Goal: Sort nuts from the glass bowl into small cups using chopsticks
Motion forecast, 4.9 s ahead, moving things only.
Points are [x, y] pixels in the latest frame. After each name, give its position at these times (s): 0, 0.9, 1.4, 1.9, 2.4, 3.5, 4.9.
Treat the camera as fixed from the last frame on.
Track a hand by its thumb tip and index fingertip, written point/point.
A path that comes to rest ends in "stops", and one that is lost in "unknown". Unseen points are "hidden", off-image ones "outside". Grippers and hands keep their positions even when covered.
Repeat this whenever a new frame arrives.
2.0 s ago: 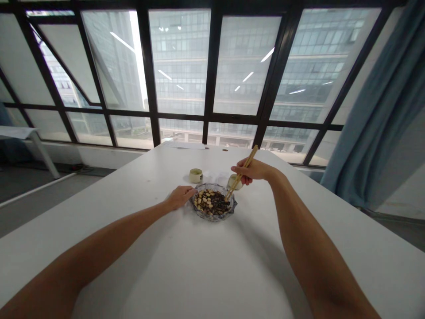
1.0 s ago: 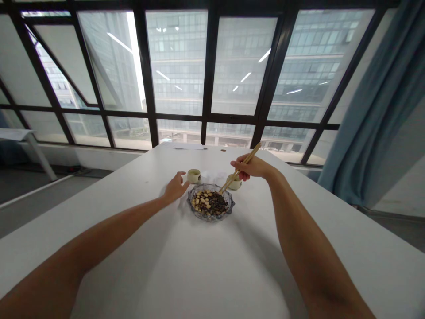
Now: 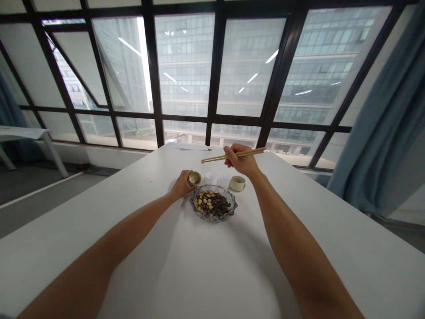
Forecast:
pair of wooden chopsticks: [232, 155] [231, 157] [241, 168] [239, 171] [238, 171] [241, 169] [259, 159]
right hand: [223, 147]/[228, 158] [223, 147]/[223, 162] [227, 161]/[236, 173] [225, 169]/[236, 176] [225, 169]/[235, 177] [228, 164]/[237, 173] [250, 148]/[252, 163]

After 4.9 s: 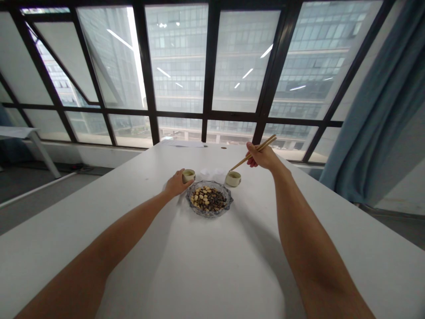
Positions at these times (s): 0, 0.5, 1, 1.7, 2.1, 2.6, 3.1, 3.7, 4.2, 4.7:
pair of wooden chopsticks: [253, 154] [226, 171] [247, 191] [238, 185] [241, 193] [242, 191] [242, 192] [243, 193] [244, 193] [248, 194]
right hand: [244, 143]/[246, 158] [216, 162]/[223, 172] [236, 182]/[234, 192] [237, 176]/[233, 186] [245, 182]/[239, 192] [248, 181]/[240, 191] stops

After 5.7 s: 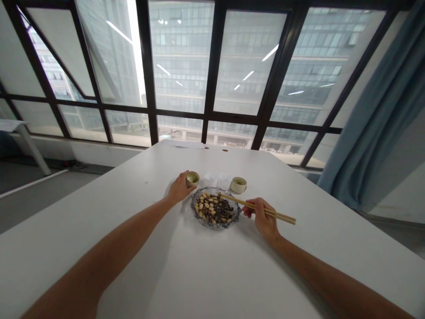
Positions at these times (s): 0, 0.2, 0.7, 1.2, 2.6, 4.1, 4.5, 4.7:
pair of wooden chopsticks: [257, 208] [257, 207] [257, 210] [255, 209] [251, 208] [228, 190] [255, 193] [252, 203]
left hand: [195, 186]/[189, 171] [194, 183]/[186, 171] [196, 179]/[194, 169] [204, 181]/[204, 181] [199, 185]/[205, 175] [205, 185]/[203, 173] stops
right hand: [257, 198]/[247, 204] [258, 197]/[248, 203] [254, 199]/[244, 204] [254, 198]/[243, 206] [240, 200]/[248, 213] [222, 188]/[221, 191] [252, 183]/[243, 194] [253, 192]/[243, 202]

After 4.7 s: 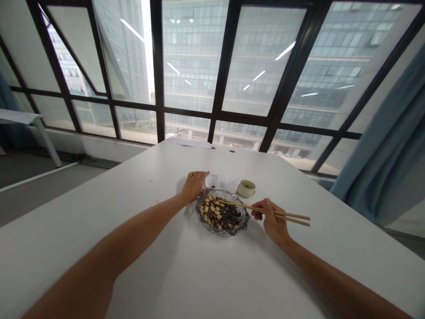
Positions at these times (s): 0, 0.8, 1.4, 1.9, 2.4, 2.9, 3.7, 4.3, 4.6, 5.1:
pair of wooden chopsticks: [263, 211] [255, 215] [263, 208] [263, 208] [261, 212] [262, 215] [263, 208] [257, 205] [243, 194] [253, 200]
right hand: [265, 199]/[253, 208] [244, 207]/[243, 214] [266, 196]/[253, 204] [266, 197]/[253, 205] [262, 202]/[250, 207] [259, 205]/[249, 208] [267, 197]/[253, 205] [253, 200]/[244, 201] [236, 187]/[234, 195] [248, 190]/[242, 199]

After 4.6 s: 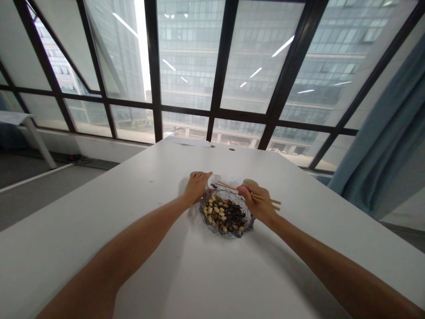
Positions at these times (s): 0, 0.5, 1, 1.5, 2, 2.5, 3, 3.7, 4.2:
pair of wooden chopsticks: [248, 194] [259, 200] [256, 205] [257, 203] [258, 203] [254, 211] [259, 202] [268, 204] [274, 214]
left hand: [212, 186]/[212, 174] [214, 184]/[211, 175] [213, 186]/[212, 176] [212, 185]/[211, 176] [212, 185]/[211, 176] [212, 185]/[212, 176] [212, 186]/[211, 176] [208, 187]/[207, 171] [203, 186]/[193, 170]
right hand: [242, 187]/[239, 195] [254, 190]/[246, 199] [252, 195]/[243, 202] [258, 193]/[246, 200] [262, 192]/[249, 200] [245, 204]/[240, 210] [260, 191]/[248, 199] [273, 194]/[258, 202] [268, 203]/[257, 211]

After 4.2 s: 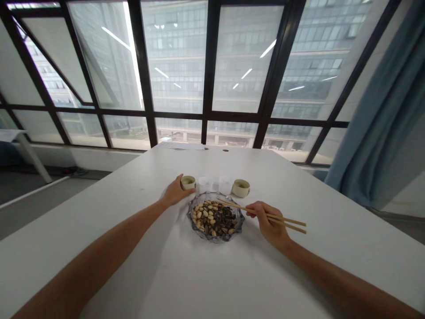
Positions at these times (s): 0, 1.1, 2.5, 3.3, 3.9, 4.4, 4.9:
pair of wooden chopsticks: [261, 214] [254, 222] [252, 190] [264, 209] [272, 207] [270, 205] [268, 201]
glass bowl of mixed nuts: [216, 218] [216, 218] [216, 218] [216, 218] [216, 218] [214, 209] [215, 207]
left hand: [194, 190]/[184, 175] [191, 192]/[192, 176] [194, 194]/[191, 177] [193, 187]/[184, 176] [197, 197]/[186, 200] [196, 192]/[186, 197] [196, 188]/[188, 198]
right hand: [254, 203]/[246, 212] [241, 215]/[236, 219] [248, 176]/[240, 191] [260, 199]/[250, 206] [273, 190]/[259, 209] [257, 192]/[257, 207] [259, 190]/[256, 203]

